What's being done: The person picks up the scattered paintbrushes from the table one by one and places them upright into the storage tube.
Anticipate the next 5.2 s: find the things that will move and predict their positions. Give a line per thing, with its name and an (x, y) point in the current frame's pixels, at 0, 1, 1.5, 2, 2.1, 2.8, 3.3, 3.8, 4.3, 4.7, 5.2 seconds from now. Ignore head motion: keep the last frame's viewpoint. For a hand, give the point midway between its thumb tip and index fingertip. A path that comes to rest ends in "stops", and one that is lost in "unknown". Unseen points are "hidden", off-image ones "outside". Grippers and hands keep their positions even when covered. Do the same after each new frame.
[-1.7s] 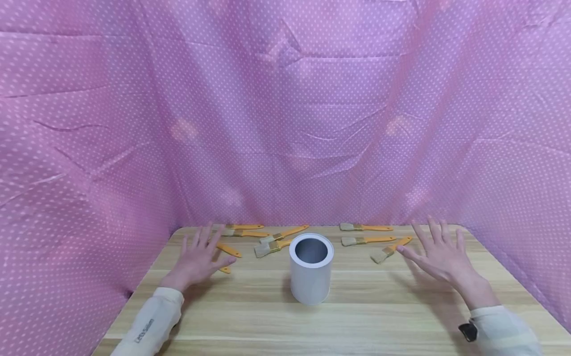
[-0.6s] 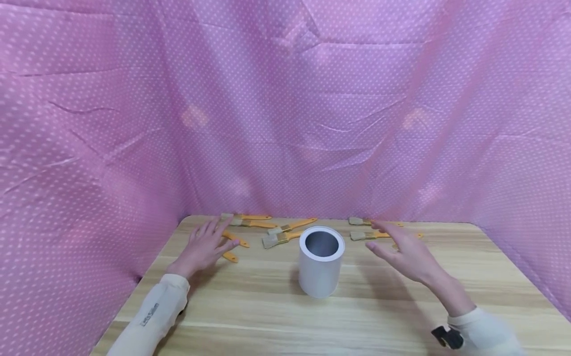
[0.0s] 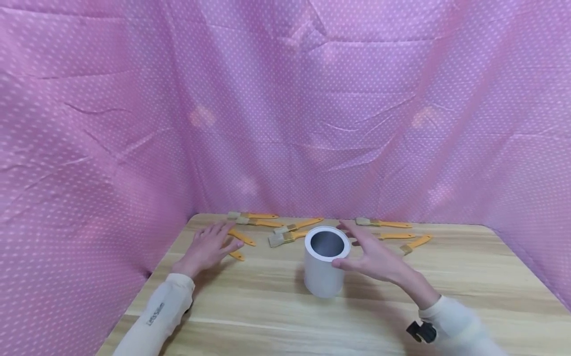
orange-handled paintbrush: (233, 253) (230, 251) (227, 254) (215, 254) (214, 254) (241, 239) (261, 212) (285, 209) (298, 205) (310, 215) (318, 229)
left hand: (235, 231) (223, 246) (219, 250) (210, 254) (211, 254) (238, 236) (257, 220) (280, 218) (295, 215) (308, 223) (315, 232)

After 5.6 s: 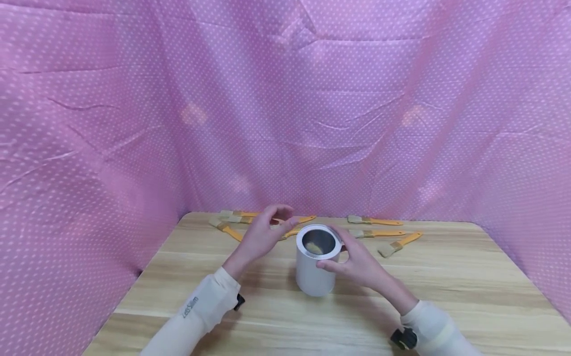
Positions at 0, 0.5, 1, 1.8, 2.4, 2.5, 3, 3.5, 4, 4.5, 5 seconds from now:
orange-handled paintbrush: (227, 229) (227, 229) (227, 229) (225, 241) (224, 238) (222, 240) (216, 241) (221, 229) (245, 221) (272, 214) (286, 211)
left hand: (291, 216) (263, 214) (245, 230) (222, 240) (221, 242) (219, 241) (214, 241) (217, 234) (243, 224) (269, 223) (285, 216)

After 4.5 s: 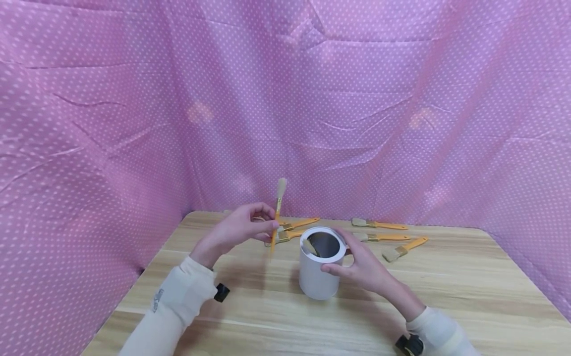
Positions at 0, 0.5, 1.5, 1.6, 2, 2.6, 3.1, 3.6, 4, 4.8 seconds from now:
orange-handled paintbrush: (277, 215) (291, 210) (305, 229) (310, 240) (318, 249) stops
left hand: (274, 224) (290, 217) (300, 225) (298, 223) (281, 209) (270, 211) (297, 233) (310, 244) stops
right hand: (322, 246) (324, 249) (323, 248) (323, 248) (324, 248) (323, 247) (324, 249) (350, 246) (400, 242) (408, 251)

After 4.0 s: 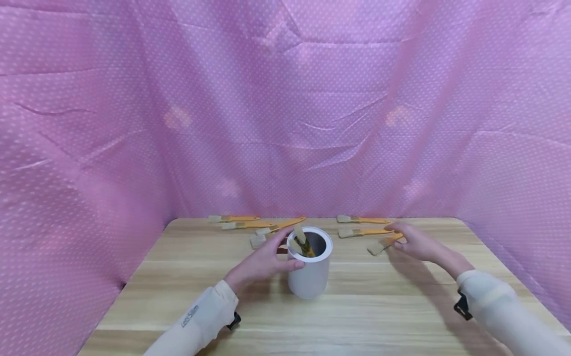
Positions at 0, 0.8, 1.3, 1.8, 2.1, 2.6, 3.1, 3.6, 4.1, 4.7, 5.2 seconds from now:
orange-handled paintbrush: (386, 243) (388, 246) (379, 240) (357, 214) (341, 202) (320, 212) (313, 227) (309, 246) stops
right hand: (383, 236) (391, 244) (388, 243) (355, 221) (338, 213) (317, 221) (311, 229) (322, 225) (351, 220) (362, 237) (363, 243)

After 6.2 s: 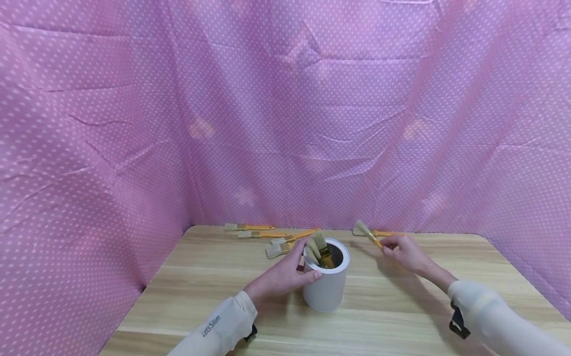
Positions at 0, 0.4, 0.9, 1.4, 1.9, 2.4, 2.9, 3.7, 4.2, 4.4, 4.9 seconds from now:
orange-handled paintbrush: (375, 240) (372, 235) (363, 227) (354, 214) (334, 232) (326, 255) stops
right hand: (376, 247) (369, 238) (360, 229) (350, 220) (331, 236) (325, 244) (349, 233) (370, 232) (376, 236) stops

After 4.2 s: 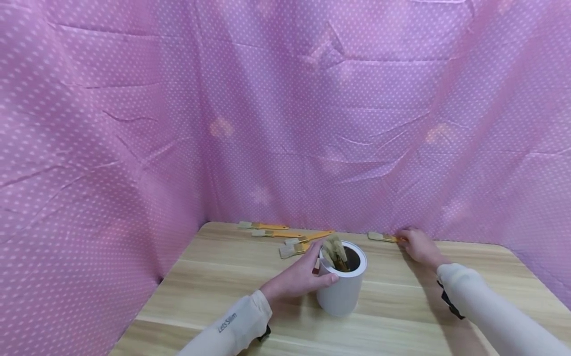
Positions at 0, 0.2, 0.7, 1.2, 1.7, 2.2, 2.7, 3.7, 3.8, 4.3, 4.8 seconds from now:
orange-handled paintbrush: (393, 238) (393, 240) (393, 241) (391, 229) (380, 225) (378, 214) (354, 234) (340, 266) (340, 266) (340, 266) (301, 261)
white cylindrical storage tube: (340, 281) (340, 280) (341, 281) (340, 282) (341, 282) (342, 282) (341, 282) (341, 283) (341, 283) (339, 282) (306, 276)
left hand: (330, 254) (330, 254) (330, 256) (330, 256) (331, 255) (331, 255) (330, 254) (332, 256) (332, 255) (329, 256) (293, 253)
right hand: (392, 240) (393, 240) (393, 241) (392, 232) (377, 225) (373, 219) (351, 241) (357, 259) (360, 257) (361, 256) (357, 248)

